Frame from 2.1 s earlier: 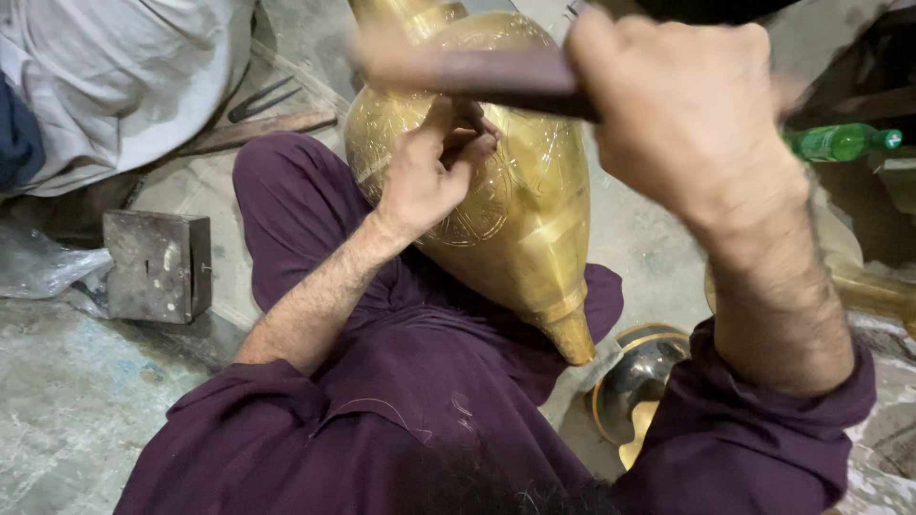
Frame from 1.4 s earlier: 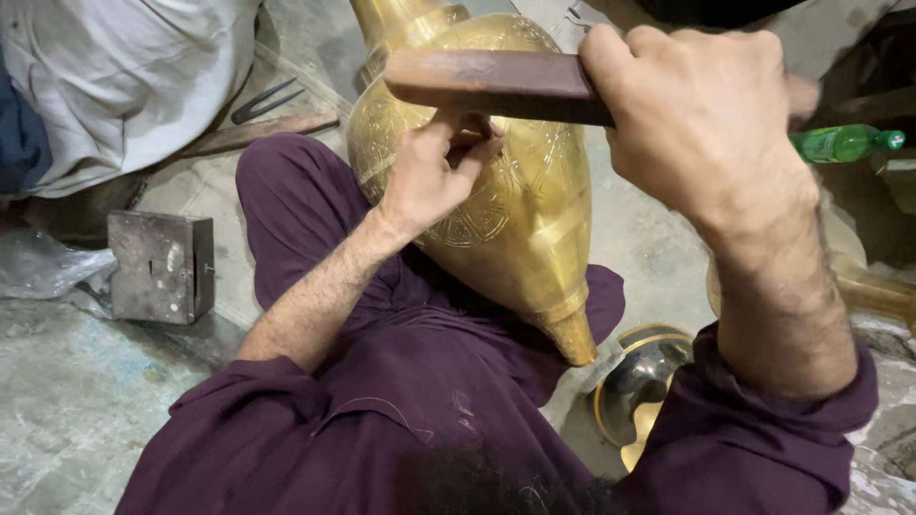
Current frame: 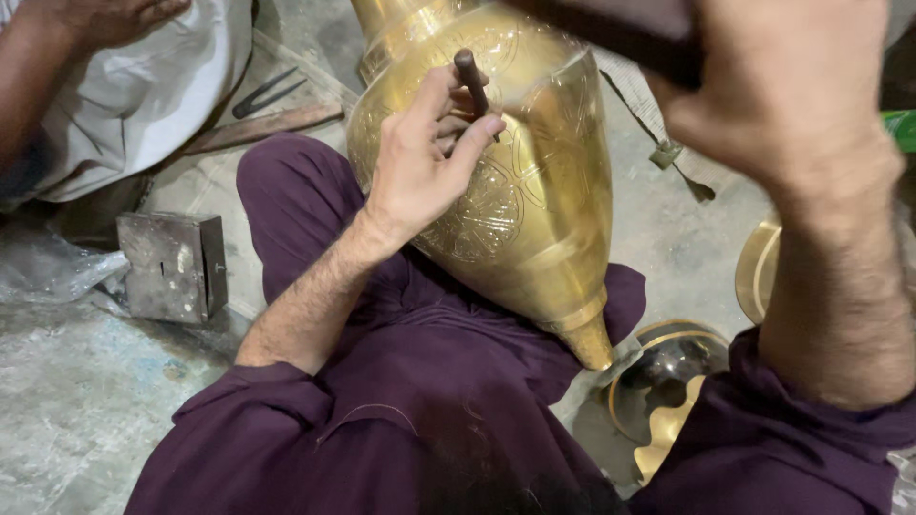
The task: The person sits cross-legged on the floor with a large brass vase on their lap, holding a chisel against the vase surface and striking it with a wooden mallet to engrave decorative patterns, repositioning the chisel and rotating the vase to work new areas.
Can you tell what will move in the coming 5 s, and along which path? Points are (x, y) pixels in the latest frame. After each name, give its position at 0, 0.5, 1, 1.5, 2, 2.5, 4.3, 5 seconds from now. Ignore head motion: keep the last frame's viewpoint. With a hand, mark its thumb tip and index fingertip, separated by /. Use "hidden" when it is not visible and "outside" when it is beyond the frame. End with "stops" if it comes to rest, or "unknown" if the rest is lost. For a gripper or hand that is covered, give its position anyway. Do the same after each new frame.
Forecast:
small dark metal chisel: (475, 90) (483, 88) (494, 83) (498, 92) (498, 93) (499, 96) (473, 98) (467, 106)
flat wooden mallet: (651, 26) (653, 13) (669, 10) (688, 6) (643, 28) (686, 23) (611, 21) (628, 25)
left hand: (495, 120)/(476, 73) (491, 118)/(478, 77) (499, 118)/(494, 77) (501, 125)/(497, 77) (500, 126)/(498, 82) (502, 127)/(499, 91) (483, 129)/(471, 95) (483, 132)/(466, 95)
right hand: (660, 65)/(693, 14) (623, 55)/(669, 9) unknown

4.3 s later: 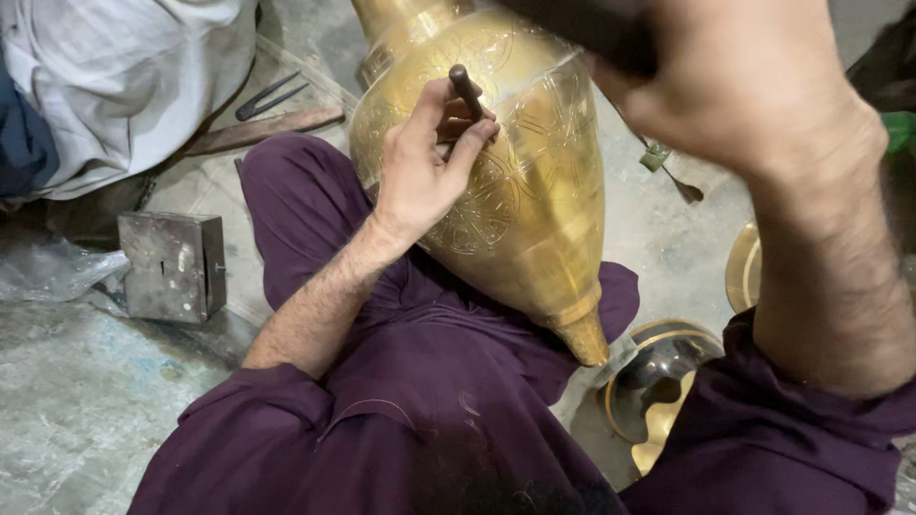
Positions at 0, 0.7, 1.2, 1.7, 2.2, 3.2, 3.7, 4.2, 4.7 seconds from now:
large engraved brass vase: (497, 172) (497, 172) (497, 172) (497, 172) (497, 172) (497, 172) (483, 161) (481, 153) (481, 153)
small dark metal chisel: (471, 97) (465, 105) (469, 106) (475, 108) (472, 117) (463, 64) (555, 92) (565, 132) (563, 129)
flat wooden mallet: (601, 21) (617, 25) (581, 32) (575, 20) (561, 71) (671, 68) (607, 162) (746, 193) (736, 157)
left hand: (480, 127)/(469, 95) (481, 129)/(465, 94) (482, 128)/(468, 107) (485, 133)/(473, 107) (482, 138)/(473, 109) (470, 105)/(468, 49) (525, 122)/(565, 79) (524, 153)/(575, 134) (524, 153)/(570, 126)
right hand: (614, 58)/(642, 0) (640, 45)/(681, 23) (612, 60)/(625, 11) (599, 65)/outside (620, 76)/(621, 27) (612, 156)/(648, 120) (605, 233)/(630, 204) (633, 225)/(660, 224) (634, 207)/(667, 197)

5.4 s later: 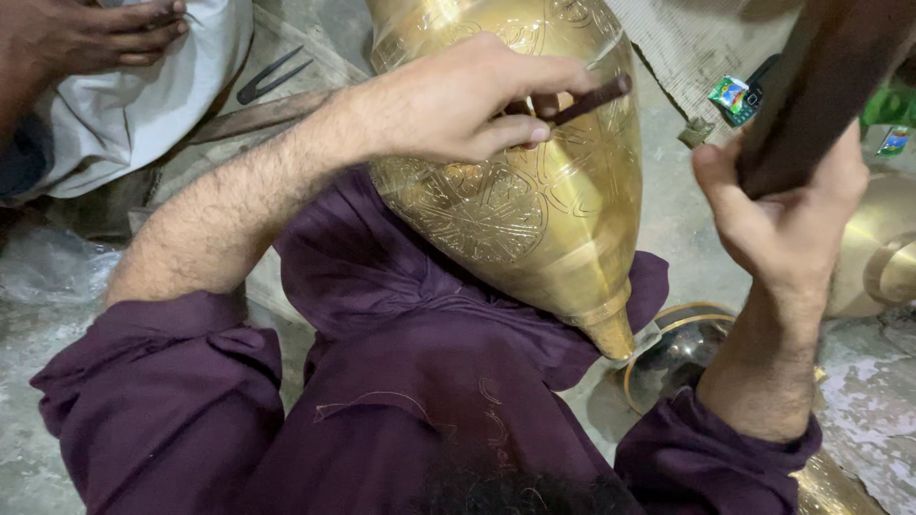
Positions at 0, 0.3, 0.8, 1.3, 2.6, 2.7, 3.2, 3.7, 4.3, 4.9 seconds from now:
small dark metal chisel: (587, 103) (579, 96) (557, 80) (532, 80) (516, 89) (524, 86) (505, 81) (512, 72) (532, 71) (560, 83)
flat wooden mallet: (819, 83) (725, 87) (690, 47) (739, 36) (706, 30) (689, 28) (731, 28) (692, 37) (752, 25) (686, 41)
left hand: (545, 133)/(597, 90) (543, 133)/(580, 80) (535, 126)/(553, 72) (521, 123)/(528, 60) (512, 128)/(510, 74) (512, 129)/(511, 77) (514, 117)/(498, 58) (511, 112)/(505, 50) (524, 110)/(531, 52) (541, 127)/(556, 75)
right hand: (701, 161)/(752, 138) (703, 145)/(758, 111) (711, 109)/(754, 40) (690, 81)/(736, 5) (720, 90)/(725, 4) (711, 81)/(738, 11) (748, 45)/(753, 32) (704, 62)/(714, 48) (699, 53)/(727, 52) (720, 77)/(752, 23)

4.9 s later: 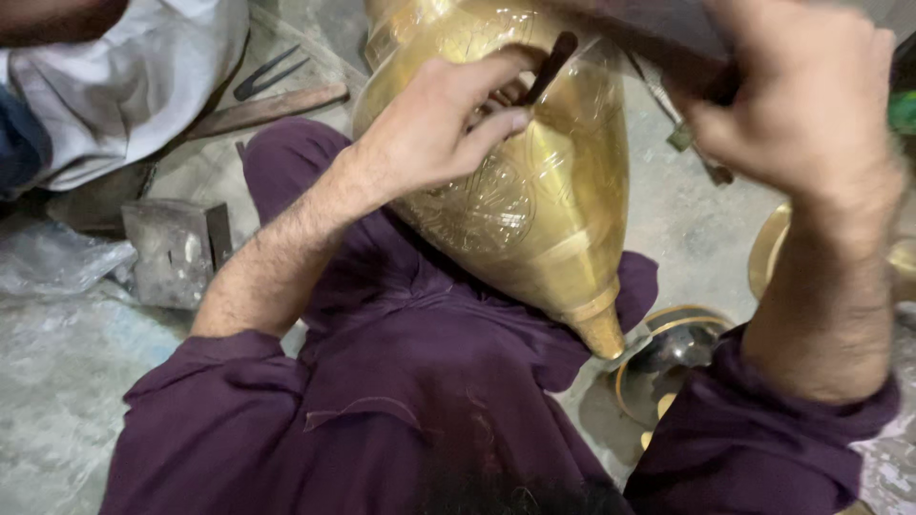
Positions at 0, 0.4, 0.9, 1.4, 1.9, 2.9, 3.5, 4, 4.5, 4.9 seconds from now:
small dark metal chisel: (545, 74) (556, 85) (568, 105) (563, 96) (492, 80) (488, 45) (492, 71) (488, 76) (480, 81) (488, 97)
flat wooden mallet: (666, 36) (743, 42) (667, 96) (671, 102) (743, 40) (784, 58) (640, 74) (711, 12) (687, 15) (580, 31)
left hand: (528, 118)/(541, 66) (533, 122)/(561, 65) (534, 137)/(565, 96) (525, 130)/(565, 93) (492, 118)/(487, 68) (496, 90)/(498, 22) (505, 105)/(489, 44) (499, 109)/(487, 67) (497, 112)/(477, 74) (490, 117)/(481, 94)
right hand: (699, 71)/(728, 18) (677, 90)/(719, 47) (676, 147)/(715, 130) (666, 163)/(703, 139) (747, 88)/(784, 21) (701, 134)/(757, 87) (694, 124)/(719, 84) (687, 47)/(697, 25) (657, 49)/(657, 27) (675, 50)/(675, 9)

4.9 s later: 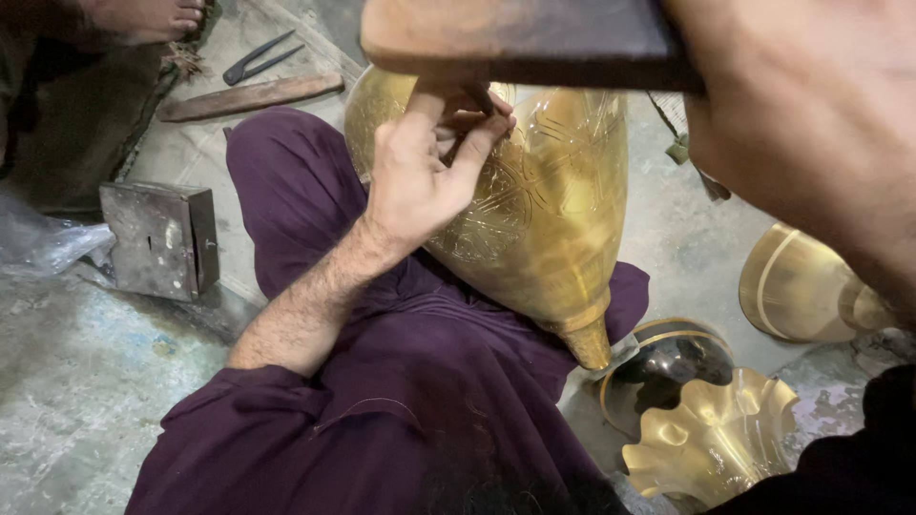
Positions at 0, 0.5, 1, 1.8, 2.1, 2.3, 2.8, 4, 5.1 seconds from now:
small dark metal chisel: (487, 100) hidden hidden hidden (483, 146) hidden hidden (492, 81) (524, 74)
flat wooden mallet: (587, 37) (528, 68) (478, 98) (573, 174) (574, 229) (621, 156) (591, 132) outside (650, 7)
left hand: (487, 121)/(479, 96) (492, 133)/(478, 109) (489, 152)/(483, 133) (508, 172)/(506, 136) (511, 151)/(496, 128) (484, 155)/(485, 144) (475, 162)/(488, 139) (506, 112)/(497, 88) (515, 119)/(497, 103)
right hand: (685, 65)/(688, 21) (664, 63)/(648, 2) (661, 112)/(673, 113) (694, 144)/(704, 131) (702, 177)/(704, 143) (781, 152)/(774, 96) (751, 114)/(731, 58) (750, 34)/outside (728, 79)/outside

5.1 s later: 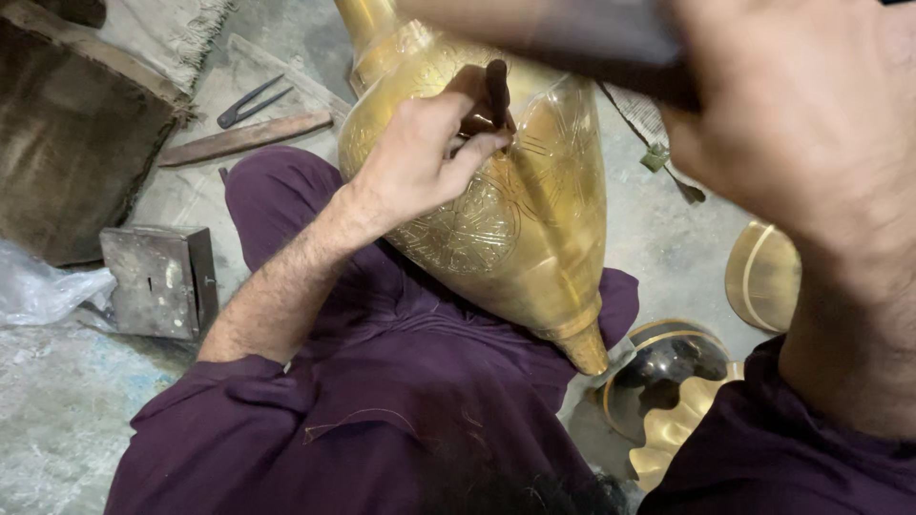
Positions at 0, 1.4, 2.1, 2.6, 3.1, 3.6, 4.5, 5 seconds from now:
small dark metal chisel: (499, 100) (570, 133) (575, 117) (550, 110) (407, 109) (420, 128) (477, 100) (471, 115)
flat wooden mallet: (601, 37) (712, 142) (723, 133) (746, 115) (596, 224) (578, 236) (640, 126) (593, 75)
left hand: (495, 141)/(477, 128) (534, 157)/(578, 131) (536, 142)/(581, 119) (513, 137)/(552, 111) (423, 141)/(423, 87) (430, 161)/(432, 117) (480, 130)/(480, 85) (473, 132)/(464, 94)
right hand: (676, 92)/(680, 13) (642, 183)/(686, 164) (651, 180)/(689, 166) (657, 179)/(699, 146) (555, 255)/(577, 230) (535, 268)/(553, 241) (619, 187)/(658, 144) (654, 72)/(650, 6)

